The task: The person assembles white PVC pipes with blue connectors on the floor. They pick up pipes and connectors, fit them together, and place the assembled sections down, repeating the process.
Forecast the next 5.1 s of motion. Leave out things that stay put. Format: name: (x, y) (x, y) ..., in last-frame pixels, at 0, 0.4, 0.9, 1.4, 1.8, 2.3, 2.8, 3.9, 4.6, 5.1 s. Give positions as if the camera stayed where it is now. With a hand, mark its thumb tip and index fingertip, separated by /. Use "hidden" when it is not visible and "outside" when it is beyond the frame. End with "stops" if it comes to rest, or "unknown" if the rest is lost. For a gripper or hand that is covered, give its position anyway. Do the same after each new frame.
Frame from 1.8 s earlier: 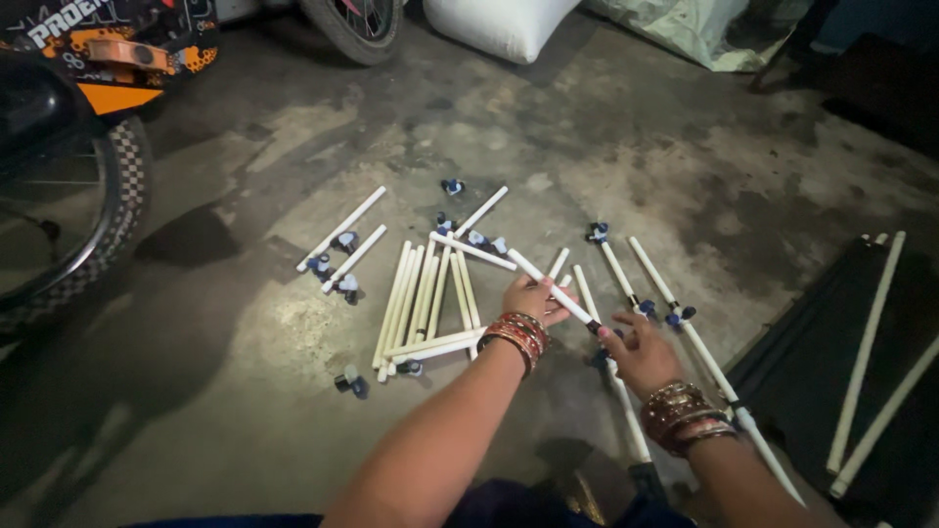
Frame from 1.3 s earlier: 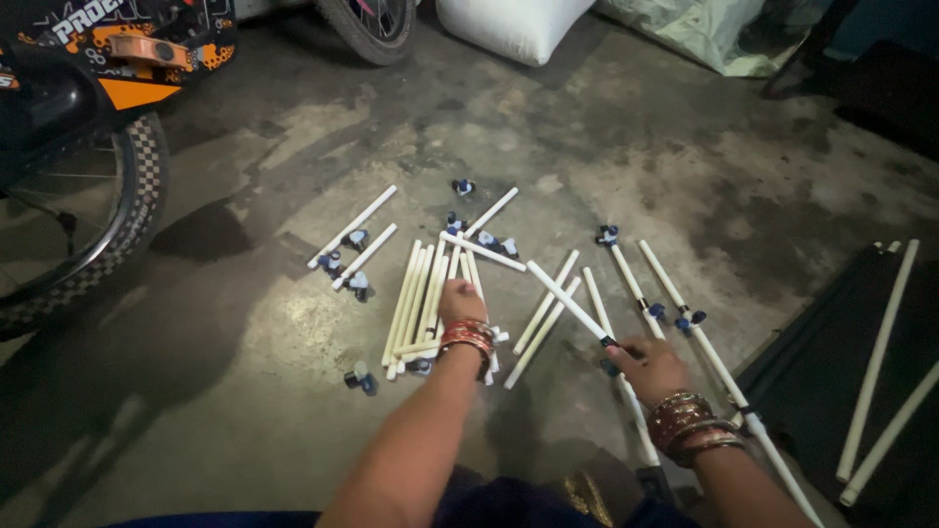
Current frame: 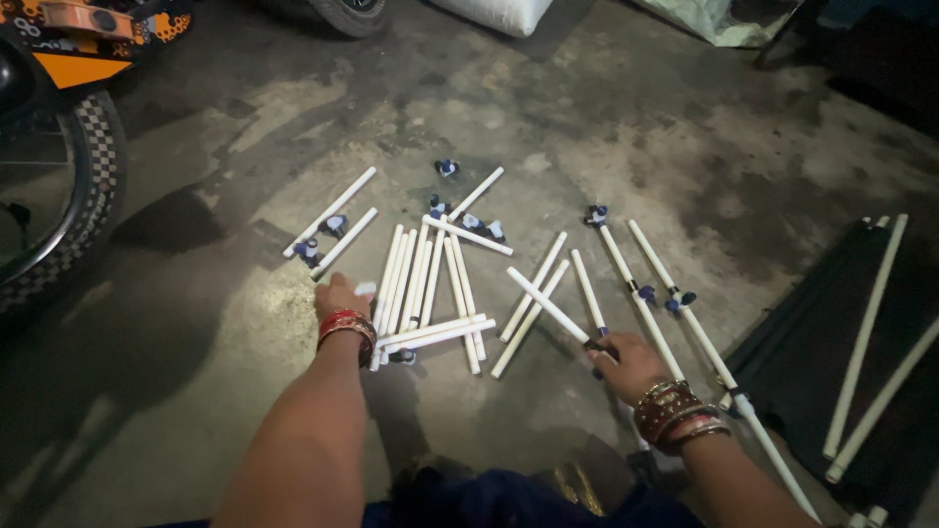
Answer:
white pipe assembly with one joint: (603, 349) (606, 338) (613, 334) (611, 334) (612, 333) (623, 328) (622, 325) (623, 337) (620, 334) (613, 336)
blue and white tee connector: (362, 290) (471, 262) (495, 255) (496, 255) (500, 255) (506, 254) (515, 251) (529, 260) (536, 263) (530, 268)
short white pipe: (431, 330) (431, 330) (431, 330) (431, 330) (431, 330) (431, 330) (431, 330) (431, 330) (432, 320) (424, 256)
left hand: (358, 299)/(347, 289) (464, 265)/(469, 253) (489, 253)/(498, 244) (490, 253)/(500, 243) (492, 253)/(503, 244) (500, 254)/(510, 247) (509, 250)/(519, 243) (458, 255)/(442, 240) (464, 314)/(460, 302) (398, 229)/(396, 227)
right hand: (593, 356)/(602, 355) (599, 343)/(604, 331) (606, 340)/(609, 329) (606, 342)/(607, 332) (604, 339)/(606, 327) (616, 338)/(617, 330) (616, 332)/(618, 328) (622, 340)/(614, 327) (621, 324)/(621, 350) (609, 329)/(619, 355)

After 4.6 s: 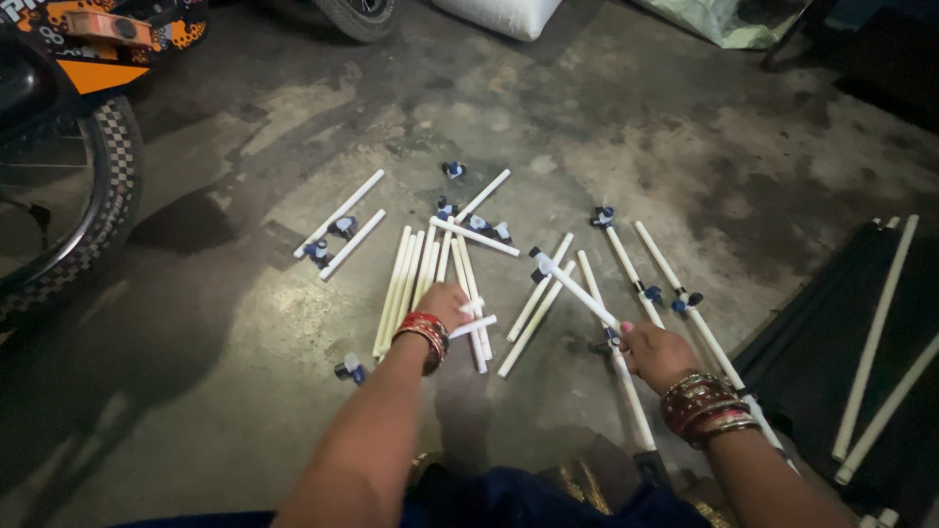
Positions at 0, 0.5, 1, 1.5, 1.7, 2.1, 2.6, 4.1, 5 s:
white pipe assembly with one joint: (625, 334) (618, 336) (617, 338) (616, 342) (621, 344) (634, 336) (634, 345) (675, 354) (661, 374)
blue and white tee connector: (541, 264) (536, 269) (534, 273) (531, 278) (534, 288) (538, 284) (533, 313) (614, 276) (626, 299)
short white pipe: (445, 315) (435, 254) (462, 241) (464, 254) (469, 257) (475, 254) (473, 277) (585, 230) (609, 250)
left hand: (470, 314)/(466, 302) (406, 230)/(404, 228) (428, 226)/(434, 228) (432, 238)/(441, 240) (453, 243)/(444, 239) (453, 234)/(458, 237) (438, 246)/(450, 248) (467, 256)/(473, 258) (459, 264)/(464, 269)
right hand: (626, 324)/(626, 350) (614, 329)/(624, 355) (611, 330)/(623, 357) (609, 335)/(619, 357) (616, 343)/(623, 365) (620, 334)/(632, 348) (621, 339)/(644, 349) (673, 345)/(673, 353) (629, 377)/(628, 367)

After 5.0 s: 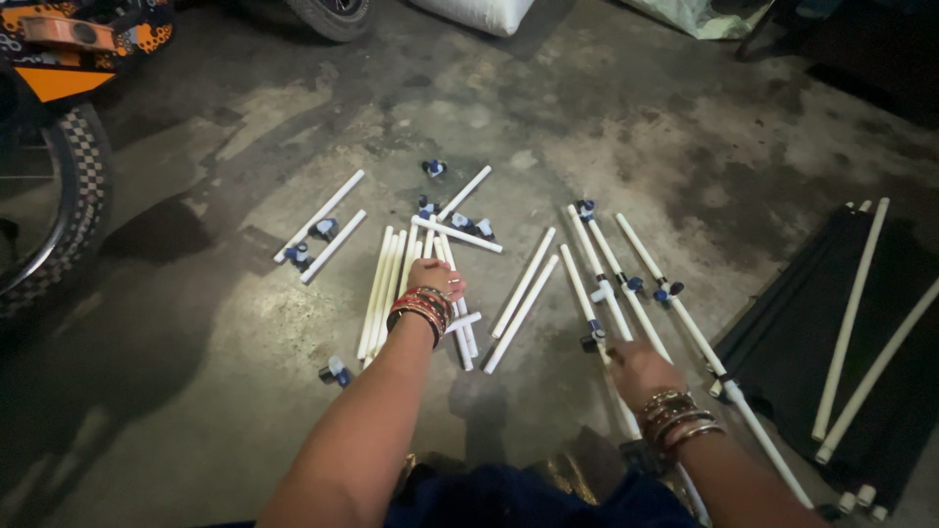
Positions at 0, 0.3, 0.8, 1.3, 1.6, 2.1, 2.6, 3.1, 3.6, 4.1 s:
white pipe assembly with one joint: (596, 334) (596, 334) (572, 293) (562, 309) (590, 332) (590, 331) (595, 337) (598, 333) (599, 331) (608, 323)
blue and white tee connector: (335, 371) (335, 371) (335, 371) (335, 371) (335, 371) (317, 366) (394, 292) (482, 265) (485, 268) (491, 272)
left hand: (441, 262)/(446, 266) (442, 263)/(447, 267) (460, 257)/(469, 265) (482, 250)/(457, 228) (516, 272)/(502, 249) (348, 332)/(330, 320) (392, 283)/(386, 279) (474, 259)/(480, 248) (490, 263)/(498, 249) (502, 272)/(509, 261)
right hand: (612, 368)/(611, 359) (612, 394)/(623, 353) (605, 349)/(607, 329) (590, 337)/(592, 321) (572, 332)/(584, 309) (582, 337)/(588, 327) (576, 333)/(587, 331) (580, 329)/(590, 321) (580, 328)/(587, 319) (592, 321)/(597, 313)

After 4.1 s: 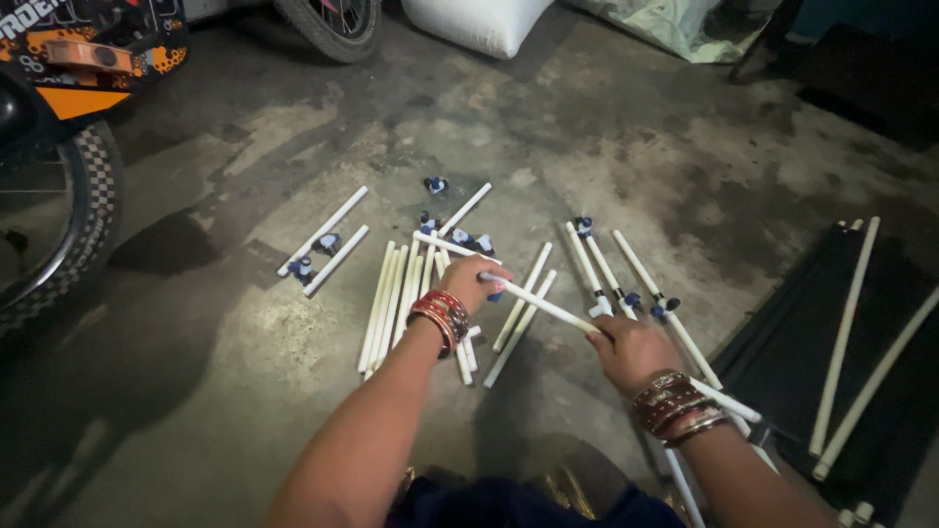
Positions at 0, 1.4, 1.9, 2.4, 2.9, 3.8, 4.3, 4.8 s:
white pipe assembly with one joint: (605, 336) (605, 342) (590, 345) (589, 350) (582, 340) (598, 333) stops
blue and white tee connector: (490, 285) (412, 274) (443, 330) stops
blue and white tee connector: (301, 268) (301, 268) (301, 268) (301, 266) (355, 272) (490, 268) (493, 271) (495, 286)
short white pipe: (336, 260) (336, 260) (336, 260) (336, 260) (375, 262) stops
left hand: (501, 285)/(508, 274) (405, 260)/(401, 261) (313, 284)/(308, 275) (319, 284)/(308, 251) (353, 276)/(342, 268) (484, 263)/(491, 259) (488, 265)/(496, 264) (495, 282)/(505, 278)
right hand: (589, 333)/(594, 325) (590, 340)/(592, 346) (571, 345)/(584, 347) (572, 349)/(585, 355) (565, 337)/(576, 341) (584, 334)/(591, 329) stops

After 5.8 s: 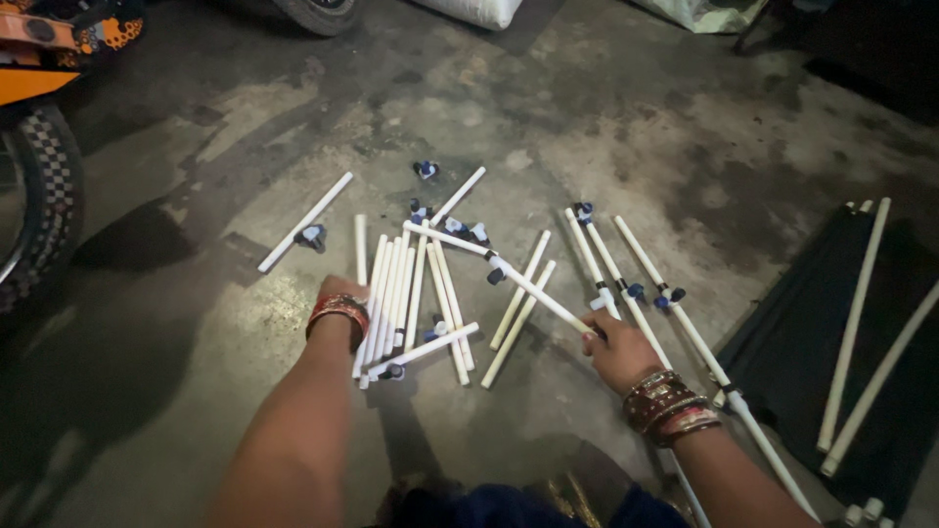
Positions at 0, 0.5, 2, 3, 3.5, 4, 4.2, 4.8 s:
white pipe assembly with one joint: (599, 334) (600, 338) (597, 332) (601, 349) (598, 357) (654, 348) (640, 347) (617, 380)
blue and white tee connector: (497, 267) (495, 270) (489, 256) (492, 271) (495, 273) (579, 264) (582, 255) (579, 277)
short white pipe: (361, 261) (426, 224) (432, 206) (437, 223) (442, 222) (543, 213) (558, 206) (564, 229)
left hand: (369, 288)/(361, 290) (473, 246)/(463, 231) (452, 215)/(465, 218) (451, 228)/(458, 217) (457, 226)/(465, 223) (451, 246)/(452, 255) (456, 251)/(459, 261) (455, 272)/(454, 269)
right hand: (587, 337)/(585, 325) (588, 337)/(585, 327) (586, 330)/(583, 315) (588, 340)/(581, 333) (587, 350)/(571, 344) (646, 347)/(644, 336) (630, 349)/(636, 335) (680, 380)/(683, 361)

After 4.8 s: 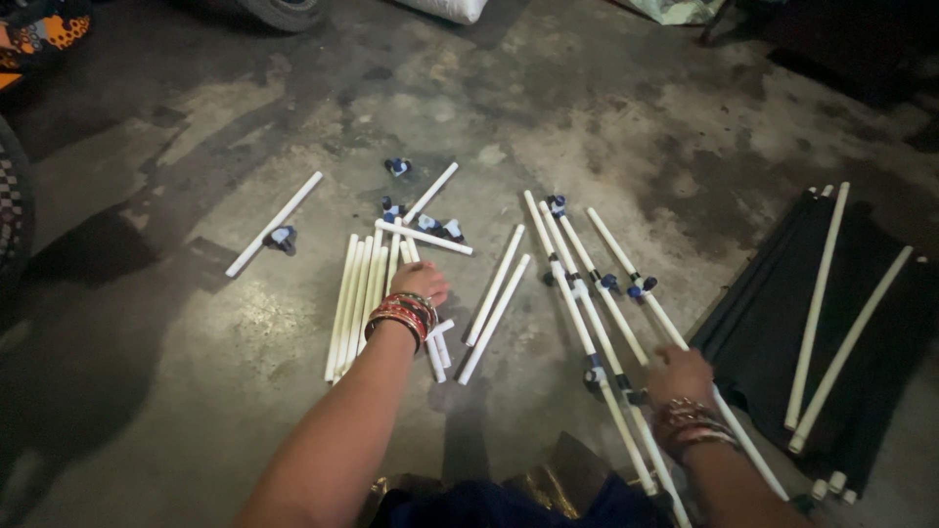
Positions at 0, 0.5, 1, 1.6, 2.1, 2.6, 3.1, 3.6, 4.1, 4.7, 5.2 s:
white pipe assembly with one joint: (594, 373) (594, 373) (594, 373) (594, 373) (594, 373) (594, 373) (625, 345) (626, 353) stops
blue and white tee connector: (555, 270) (555, 270) (555, 270) (555, 270) (555, 270) (555, 270) (578, 267) (561, 259) stops
long pipe assembly with three connectors: (622, 320) (632, 312) (624, 260) (546, 298) (548, 303) (500, 261) (487, 250) (483, 250) (492, 251) (482, 244) (506, 270)
left hand: (433, 270)/(431, 266) (438, 269)/(436, 266) (450, 261)/(444, 257) (465, 240)/(469, 241) (457, 251)/(464, 248) (406, 253)/(411, 248) (396, 252)/(398, 247) (395, 252)/(395, 249) (402, 250)/(405, 248) (392, 250)/(393, 248) (413, 245)/(419, 241)
right hand: (655, 371)/(657, 352) (662, 354)/(661, 347) (636, 298)/(631, 282) (594, 337)/(585, 317) (656, 287)/(650, 279) (645, 318)/(654, 314) (628, 371)/(638, 330) (697, 349)/(698, 341) (690, 372)/(696, 370) (631, 340)/(637, 304) (638, 317)/(640, 287)

